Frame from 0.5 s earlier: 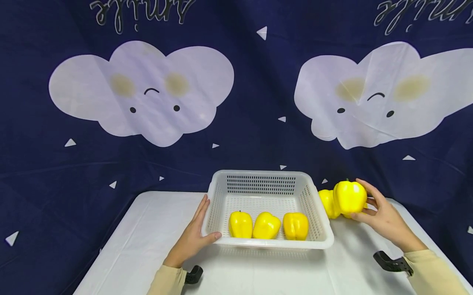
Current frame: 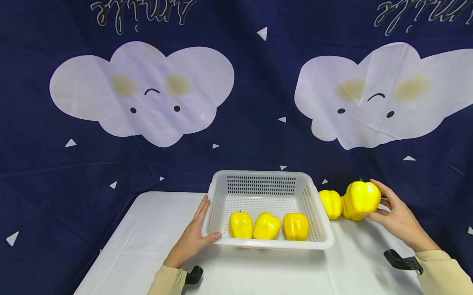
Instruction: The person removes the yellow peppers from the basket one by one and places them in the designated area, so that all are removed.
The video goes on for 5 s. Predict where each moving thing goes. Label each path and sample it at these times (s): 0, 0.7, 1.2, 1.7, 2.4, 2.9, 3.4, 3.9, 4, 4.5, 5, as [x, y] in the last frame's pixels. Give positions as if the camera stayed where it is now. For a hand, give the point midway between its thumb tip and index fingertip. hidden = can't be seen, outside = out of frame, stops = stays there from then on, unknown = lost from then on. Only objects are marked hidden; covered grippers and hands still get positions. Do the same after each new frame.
yellow bell pepper: [363, 197] [377, 199] [382, 200] [385, 203] [383, 209] stops
right hand: [368, 196] [381, 197] [386, 199] [391, 203] [391, 208] [389, 209] [390, 208] [396, 205] [398, 202] [384, 196] [367, 197]

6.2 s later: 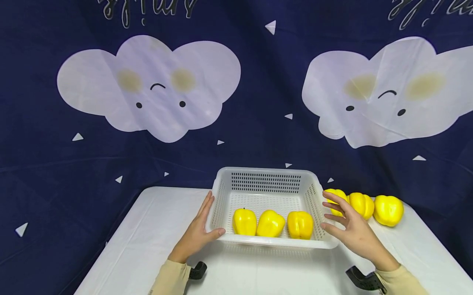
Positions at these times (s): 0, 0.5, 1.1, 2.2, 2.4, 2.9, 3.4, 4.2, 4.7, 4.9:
yellow bell pepper: [300, 225] [300, 225] [300, 225] [294, 223] [294, 224] [294, 222] [297, 218] [306, 216] [315, 215] [318, 216]
right hand: [322, 209] [305, 210] [294, 216] [295, 224] [295, 224] [294, 222] [297, 217] [306, 215] [316, 214] [320, 215]

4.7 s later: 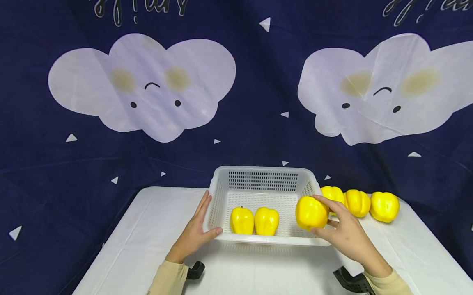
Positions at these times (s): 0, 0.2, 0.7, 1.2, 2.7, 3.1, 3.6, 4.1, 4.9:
yellow bell pepper: [312, 213] [315, 214] [327, 215] [340, 216] [351, 221] [348, 226] [345, 228] stops
right hand: [313, 212] [317, 213] [330, 215] [342, 216] [355, 222] [353, 225] [348, 228] stops

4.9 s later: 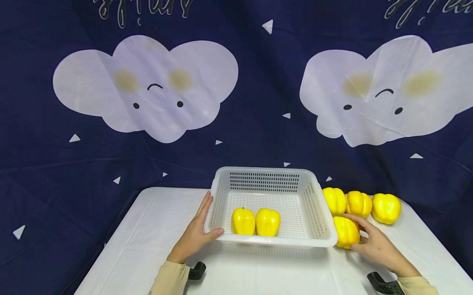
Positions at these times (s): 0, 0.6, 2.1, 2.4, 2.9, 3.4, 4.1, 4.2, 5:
right hand: [346, 231] [343, 229] [336, 207] [323, 204] [303, 204] [283, 198] [269, 205] [269, 208] [265, 221]

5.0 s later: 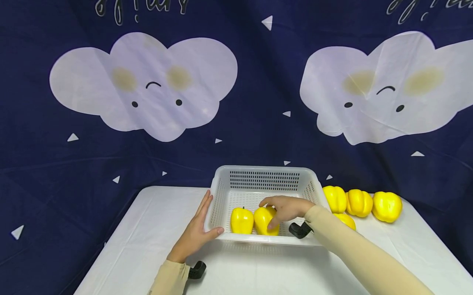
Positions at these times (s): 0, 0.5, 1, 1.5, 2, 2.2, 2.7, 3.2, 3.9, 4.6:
yellow bell pepper: [266, 221] [264, 222] [264, 218] [262, 217] [262, 215] [262, 210] [268, 203] [277, 202] [293, 198] [320, 195]
right hand: [265, 220] [265, 225] [265, 217] [265, 221] [264, 218] [264, 212] [270, 204] [278, 202] [296, 196] [323, 194]

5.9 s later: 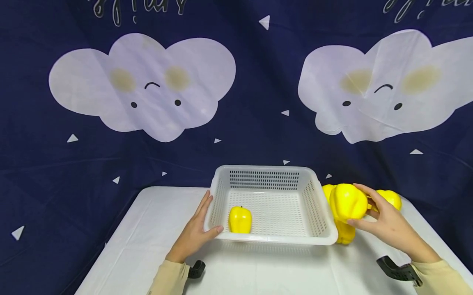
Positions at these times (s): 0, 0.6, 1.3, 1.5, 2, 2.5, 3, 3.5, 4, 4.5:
yellow bell pepper: [348, 203] [360, 211] [371, 218] [373, 220] [374, 225] [373, 229] [371, 230] stops
right hand: [351, 202] [363, 210] [373, 218] [376, 219] [378, 225] [378, 229] [375, 229] [374, 228] [374, 228] [377, 222]

